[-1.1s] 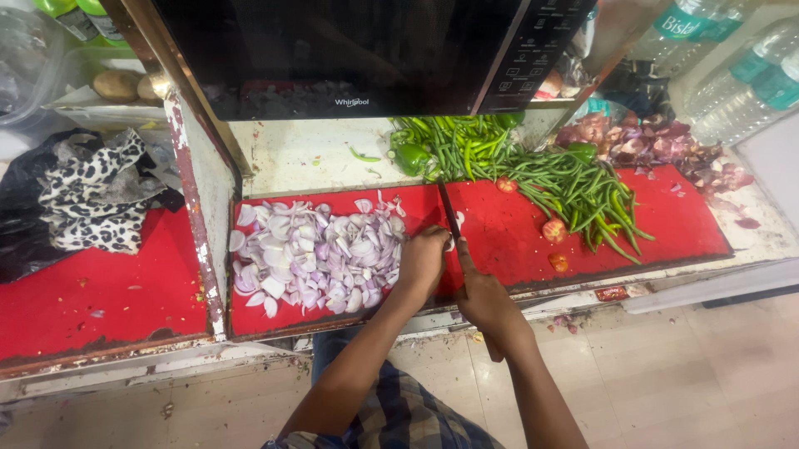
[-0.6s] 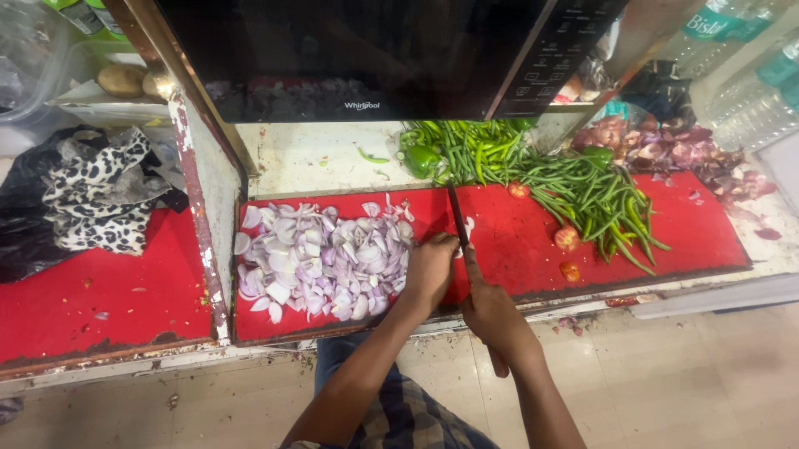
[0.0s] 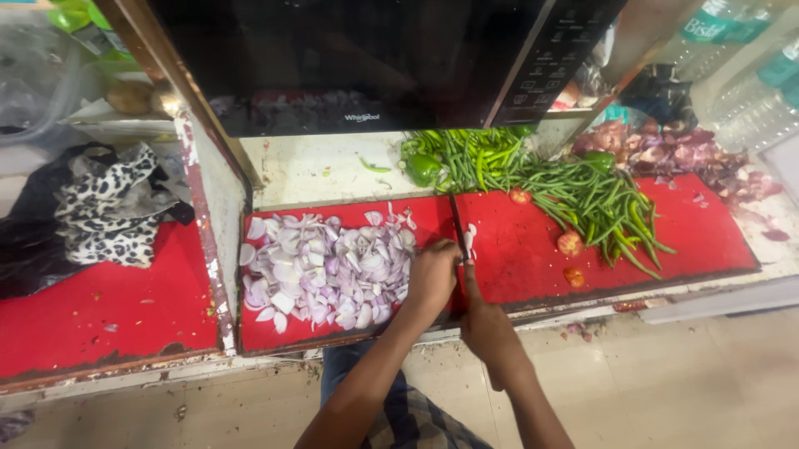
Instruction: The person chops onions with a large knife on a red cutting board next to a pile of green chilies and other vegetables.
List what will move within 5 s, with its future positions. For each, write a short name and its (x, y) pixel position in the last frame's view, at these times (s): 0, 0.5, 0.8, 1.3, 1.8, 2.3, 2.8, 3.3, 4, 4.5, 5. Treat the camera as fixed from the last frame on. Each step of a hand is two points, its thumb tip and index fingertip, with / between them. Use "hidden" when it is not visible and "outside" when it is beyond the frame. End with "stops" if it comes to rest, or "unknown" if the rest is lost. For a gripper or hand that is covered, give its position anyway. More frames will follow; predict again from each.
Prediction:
large knife with wooden handle: (471, 274) (471, 274) (469, 277) (478, 270) (473, 269) (469, 281) (476, 281) (473, 275) (468, 292) (506, 301) (503, 315)
red onion piece: (457, 258) (455, 255) (457, 255) (461, 253) (456, 252) (453, 252) (455, 256) (453, 254) (448, 252) (474, 248) (477, 249)
left hand: (450, 259)/(459, 257) (452, 262)/(463, 253) (452, 257)/(458, 255) (455, 255)/(460, 255) (452, 255)/(457, 251) (448, 257)/(455, 251) (448, 263)/(456, 257) (447, 258)/(452, 254) (445, 265)/(451, 256) (456, 246)/(475, 236) (471, 258)/(480, 250)
right hand: (472, 316)/(476, 262) (472, 311)/(477, 256) (466, 317)/(476, 263) (477, 305)/(482, 250) (473, 301)/(476, 247) (469, 326)/(477, 269) (476, 313)/(479, 261) (474, 308)/(474, 254) (468, 335)/(474, 279) (507, 339)/(518, 289) (501, 348)/(514, 297)

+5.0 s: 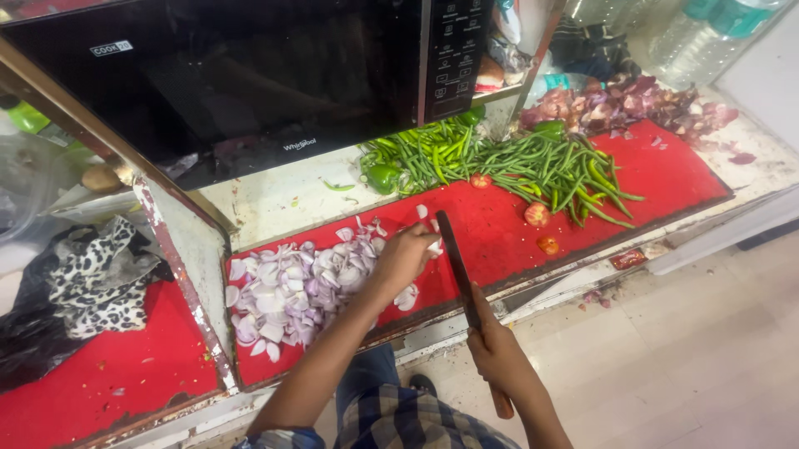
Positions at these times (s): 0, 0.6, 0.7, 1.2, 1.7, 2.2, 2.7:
large knife with wooden handle: (468, 302) (452, 287) (449, 294) (455, 279) (448, 278) (428, 288) (447, 262)
red onion piece: (433, 246) (426, 247) (423, 247) (427, 246) (412, 252) hidden hidden
left hand: (431, 255)/(438, 246) (424, 252)/(428, 245) (422, 251)/(428, 245) (417, 251)/(429, 241) (360, 241)/(358, 227) (184, 332)/(172, 328) (179, 337)/(168, 339)
right hand: (472, 334)/(476, 282) (457, 325)/(458, 272) (451, 337)/(454, 283) (463, 309)/(460, 260) (458, 317)/(452, 268) (444, 328)/(433, 279) (453, 293)/(443, 245)

